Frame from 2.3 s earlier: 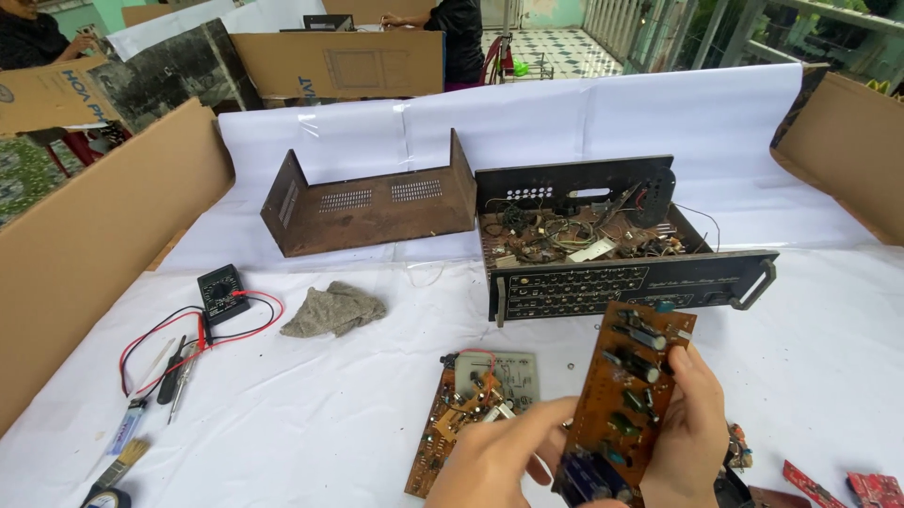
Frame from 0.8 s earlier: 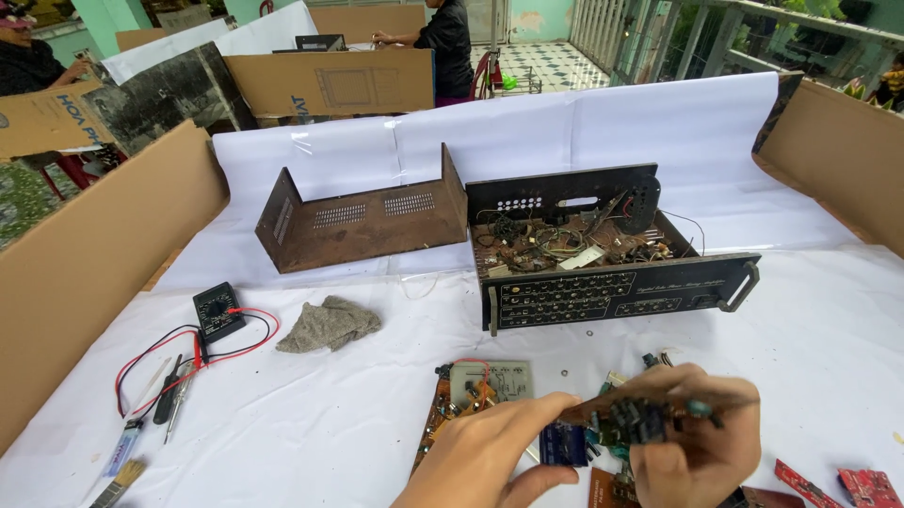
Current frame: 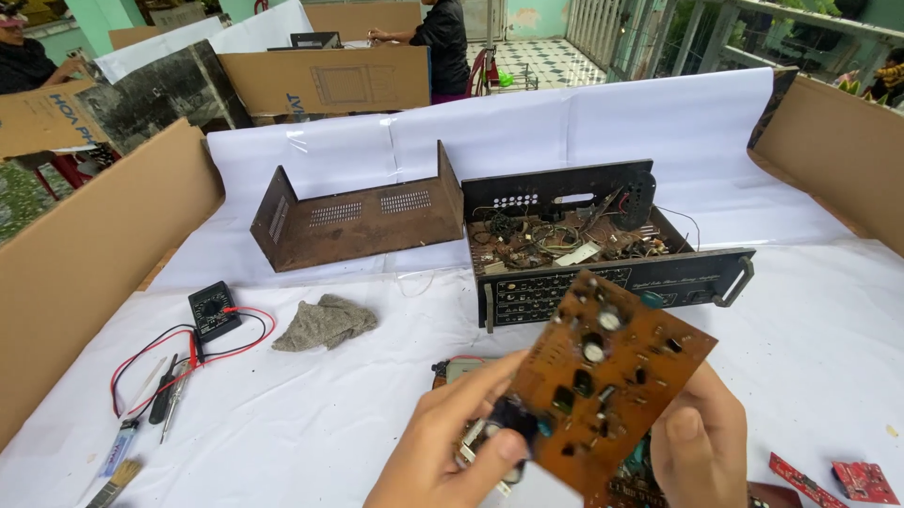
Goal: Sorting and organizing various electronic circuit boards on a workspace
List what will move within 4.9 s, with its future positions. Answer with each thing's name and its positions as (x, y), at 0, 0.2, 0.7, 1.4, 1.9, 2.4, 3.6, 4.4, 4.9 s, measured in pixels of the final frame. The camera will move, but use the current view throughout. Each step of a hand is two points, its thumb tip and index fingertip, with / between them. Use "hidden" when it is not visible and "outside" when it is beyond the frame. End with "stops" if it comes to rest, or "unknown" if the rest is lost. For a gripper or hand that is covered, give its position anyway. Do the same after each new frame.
orange-brown circuit board with large capacitors: (605, 384) (590, 406) (595, 442) (591, 461) (557, 455) (571, 453) (556, 427) (592, 429) (622, 431)
left hand: (520, 417)/(538, 340) (496, 407)/(536, 358) (476, 408)/(528, 390) (561, 473)/(512, 404) (542, 459)/(539, 429) (577, 462)/(540, 385) (572, 436)/(534, 353) outside/(473, 347) (537, 464)/(512, 371)
right hand: (680, 400)/(630, 338) (706, 410)/(633, 318) (646, 423)/(571, 385) (624, 445)/(563, 421) (618, 417)/(552, 404) (594, 423)/(553, 394) unknown

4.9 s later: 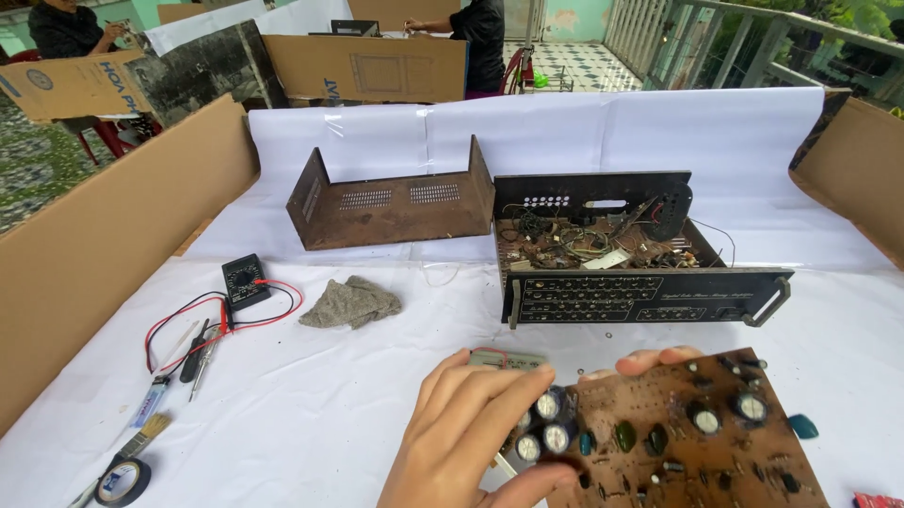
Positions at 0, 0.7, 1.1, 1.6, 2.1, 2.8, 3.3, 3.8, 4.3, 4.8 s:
orange-brown circuit board with large capacitors: (664, 437) (668, 473) (660, 482) (660, 505) (620, 506) (598, 387) (536, 372) (561, 367) (594, 349) (616, 368)
left hand: (572, 462)/(551, 367) (567, 495)/(561, 426) (547, 466)/(573, 475) (561, 488)/(567, 488) outside/(568, 474) (543, 438)/(501, 386) (543, 432)/(491, 377) (476, 377)/(487, 338) (485, 376)/(498, 336) (494, 395)/(520, 366)

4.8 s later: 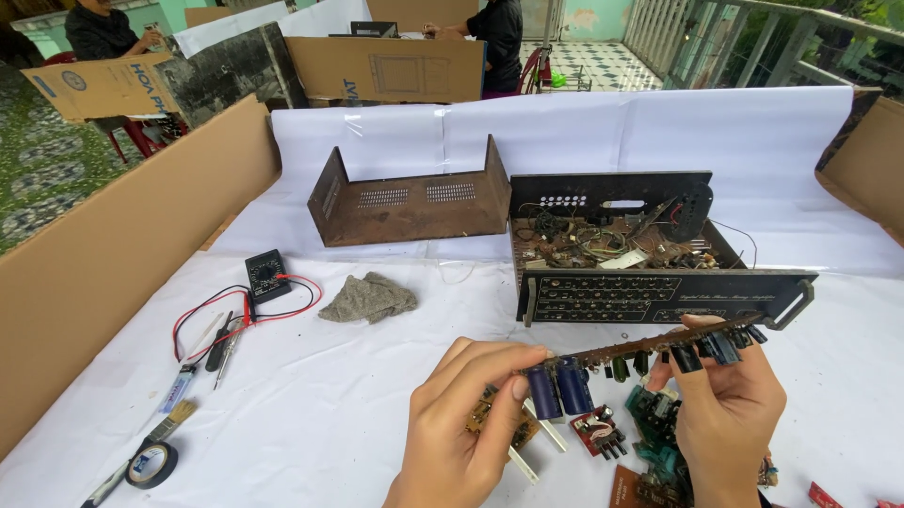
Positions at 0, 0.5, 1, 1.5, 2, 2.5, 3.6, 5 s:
orange-brown circuit board with large capacitors: (636, 357) (617, 345) (617, 340) (661, 359) outside outside stops
brown circuit board with four potentiometers: (651, 488) (651, 488) (651, 488) (651, 488) (651, 488) (651, 488) outside outside
black plastic housing with cable: hidden hidden hidden (726, 491) (726, 491) (726, 491) outside (581, 505)
left hand: (516, 378)/(541, 352) (505, 354)/(514, 324) (497, 344)/(502, 322) (549, 395)/(509, 330) outside/(534, 506) outside outside outside
right hand: (680, 345)/(685, 321) (691, 361)/(711, 313) (718, 363)/(712, 316) (718, 378)/(709, 335) outside outside outside outside

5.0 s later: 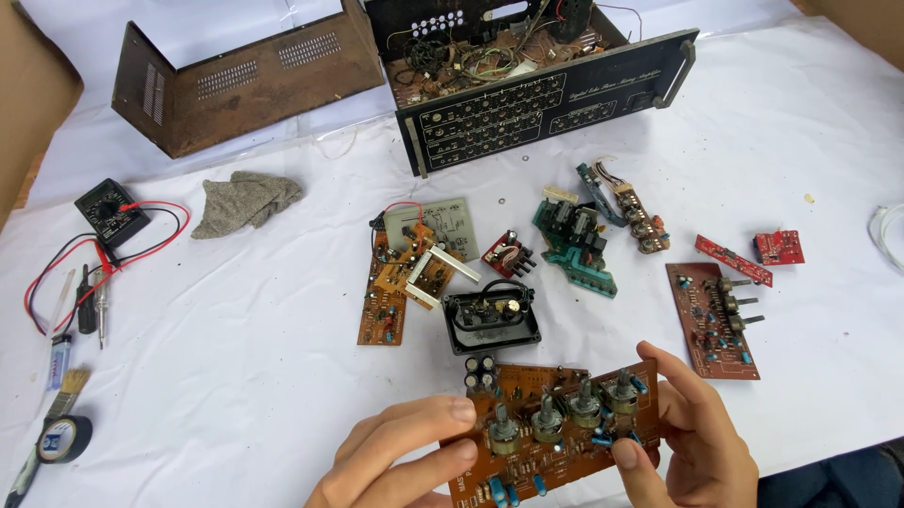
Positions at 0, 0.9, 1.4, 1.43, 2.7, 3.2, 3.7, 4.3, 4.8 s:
brown circuit board with four potentiometers: (555, 435) (522, 404) (520, 423) (525, 424) hidden (676, 342) stops
reddish-brown circuit board with three potentiometers: (712, 320) (712, 320) (712, 320) (712, 320) (695, 367) (616, 412) (604, 417) (605, 410) (588, 392)
left hand: (454, 488)/(482, 438) (484, 458)/(467, 349) (494, 469)/(481, 389) (503, 474)/(485, 386) (626, 399)/(615, 384) (600, 438)/(613, 426) (587, 433)/(600, 433) (587, 417)/(591, 430) (624, 440)/(593, 442)
right hand: (615, 431)/(649, 351) (560, 427)/(585, 339) (697, 379)/(770, 331) (693, 374)/(783, 325) (712, 442)/(820, 442) (648, 483)/(726, 465) (636, 482)/(713, 484) (634, 478)/(702, 476) (614, 464)/(696, 463)

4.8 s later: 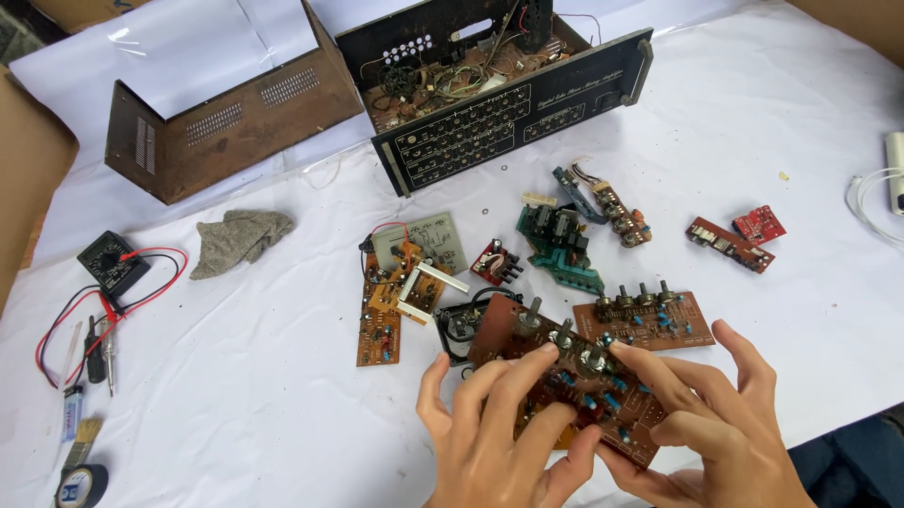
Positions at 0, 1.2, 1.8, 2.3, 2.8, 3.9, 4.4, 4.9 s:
reddish-brown circuit board with three potentiometers: (568, 381) (566, 392) (580, 409) (584, 411) (587, 412) (615, 420) (510, 394) (747, 305)
left hand: (594, 420)/(569, 426) (588, 445)/(596, 418) (599, 454)/(600, 424) (604, 457)/(592, 420) (602, 460)/(591, 425) (609, 479)/(570, 407) (518, 438)/(521, 410) (477, 492)/(474, 455)
right hand: (597, 447)/(670, 436) (599, 450)/(649, 416) (605, 458)/(667, 418) (613, 459)/(664, 415) (614, 463)/(670, 418) (648, 466)/(701, 415) unknown

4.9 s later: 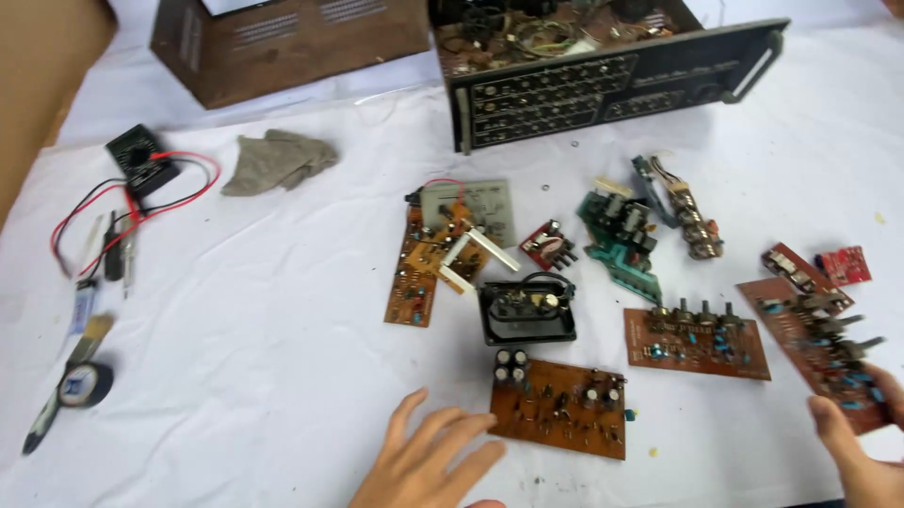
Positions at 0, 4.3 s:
reddish-brown circuit board with three potentiometers: (822, 351) (794, 353)
left hand: (508, 492)/(505, 449) (169, 279)/(165, 269)
right hand: (813, 401)/(860, 369) (777, 383)/(844, 359)

